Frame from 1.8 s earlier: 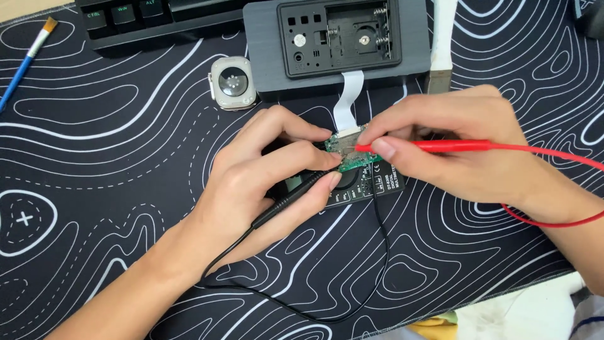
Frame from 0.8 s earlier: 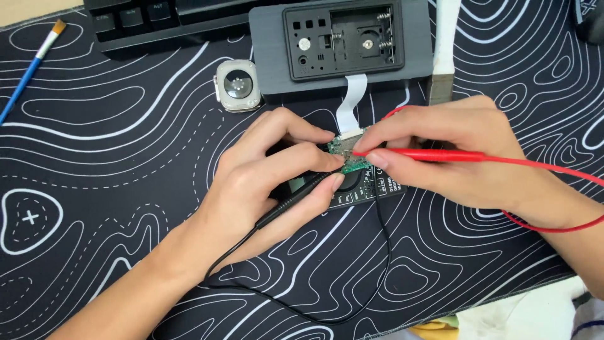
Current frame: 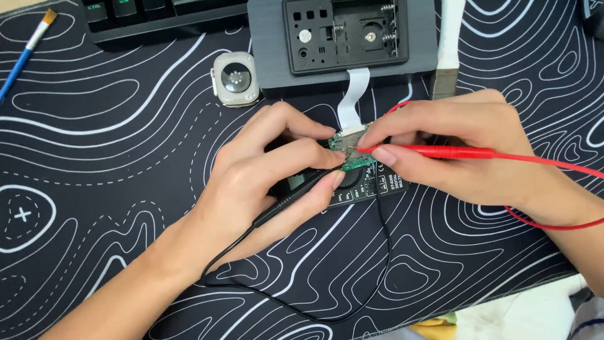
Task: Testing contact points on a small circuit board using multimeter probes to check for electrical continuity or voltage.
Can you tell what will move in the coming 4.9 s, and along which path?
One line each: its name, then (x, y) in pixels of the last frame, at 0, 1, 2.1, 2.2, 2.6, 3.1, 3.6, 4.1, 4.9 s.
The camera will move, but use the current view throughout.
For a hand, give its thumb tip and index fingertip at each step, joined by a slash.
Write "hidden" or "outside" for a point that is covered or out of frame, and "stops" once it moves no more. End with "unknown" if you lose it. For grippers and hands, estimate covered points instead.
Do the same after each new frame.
red multimeter probe: (428, 151) (431, 150) (427, 152) (428, 150) (429, 150) (441, 151) (438, 152) (440, 153) (439, 157)

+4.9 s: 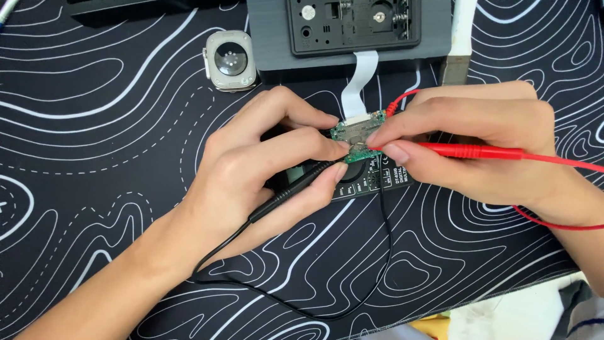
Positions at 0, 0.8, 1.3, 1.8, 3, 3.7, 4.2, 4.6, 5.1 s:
red multimeter probe: (449, 150) (445, 149) (442, 142) (429, 121) (448, 124) (432, 140) stops
black multimeter probe: (291, 191) (292, 191) (291, 186) (288, 178) (288, 188) (283, 195) (275, 187) (271, 197) (278, 189)
left hand: (339, 167)/(342, 155) (341, 167)/(342, 157) (338, 165)/(341, 155) (336, 161)/(339, 151) (337, 172)/(342, 157) (328, 179)/(332, 163) (316, 173)/(320, 158) (314, 177)/(319, 163) (321, 175)/(332, 160)
right hand: (386, 145)/(376, 143) (385, 142)/(374, 143) (379, 140)/(371, 138) (373, 122)/(366, 120) (392, 120)/(377, 120) (381, 132)/(368, 129) (381, 132)/(370, 126) (386, 130)/(377, 126) (381, 141)/(370, 130)

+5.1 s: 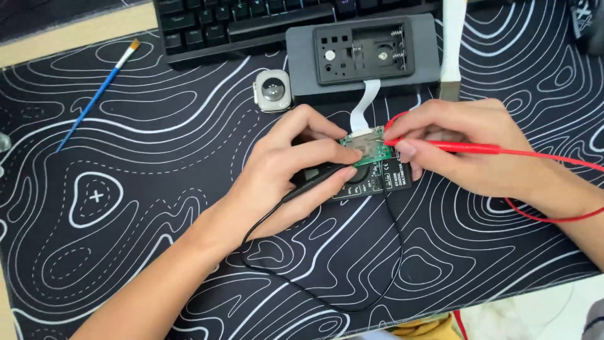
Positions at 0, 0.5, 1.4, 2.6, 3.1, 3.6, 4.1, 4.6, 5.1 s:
left hand: (349, 170)/(358, 159) (351, 168)/(369, 159) (349, 170)/(350, 161) (353, 175)/(355, 154) (350, 168)/(356, 155) (351, 169)/(356, 155) (349, 171)/(353, 161) (348, 171)/(351, 161) (345, 172)/(344, 165)
right hand: (399, 147)/(389, 139) (400, 151)/(390, 142) (398, 159)/(386, 146) stops

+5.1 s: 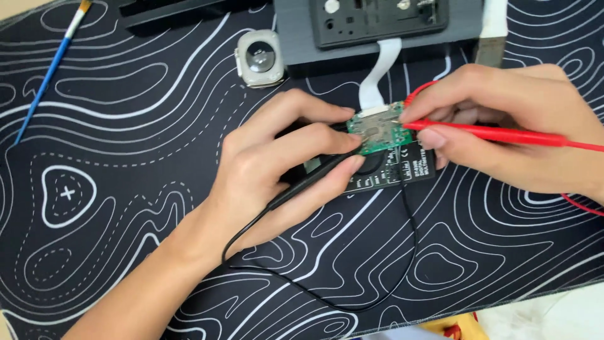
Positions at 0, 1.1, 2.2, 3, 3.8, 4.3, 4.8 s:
red multimeter probe: (484, 133) (489, 132) (504, 134) (474, 144) (502, 127) (491, 136) (457, 139)
left hand: (357, 159)/(356, 148) (361, 158)/(359, 147) (361, 156)/(356, 151) (363, 156)/(362, 144) (361, 155)/(361, 144) (364, 155)/(363, 144) (366, 153)/(368, 143)
right hand: (424, 140)/(409, 119) (426, 137)/(414, 116) (439, 130)/(421, 117) (417, 143)/(400, 123) (435, 111)/(415, 104) (421, 121)/(410, 115) (389, 138)/(389, 129)

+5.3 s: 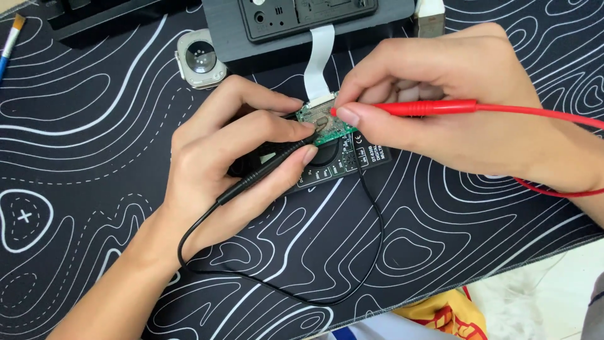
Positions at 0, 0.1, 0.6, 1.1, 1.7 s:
red multimeter probe: (405, 109) (406, 108) (442, 91) (411, 84) (417, 70)
right hand: (339, 114)/(343, 108) (340, 115)/(344, 108) (367, 101)/(371, 92) (356, 109)/(365, 90) (366, 89)/(368, 73)

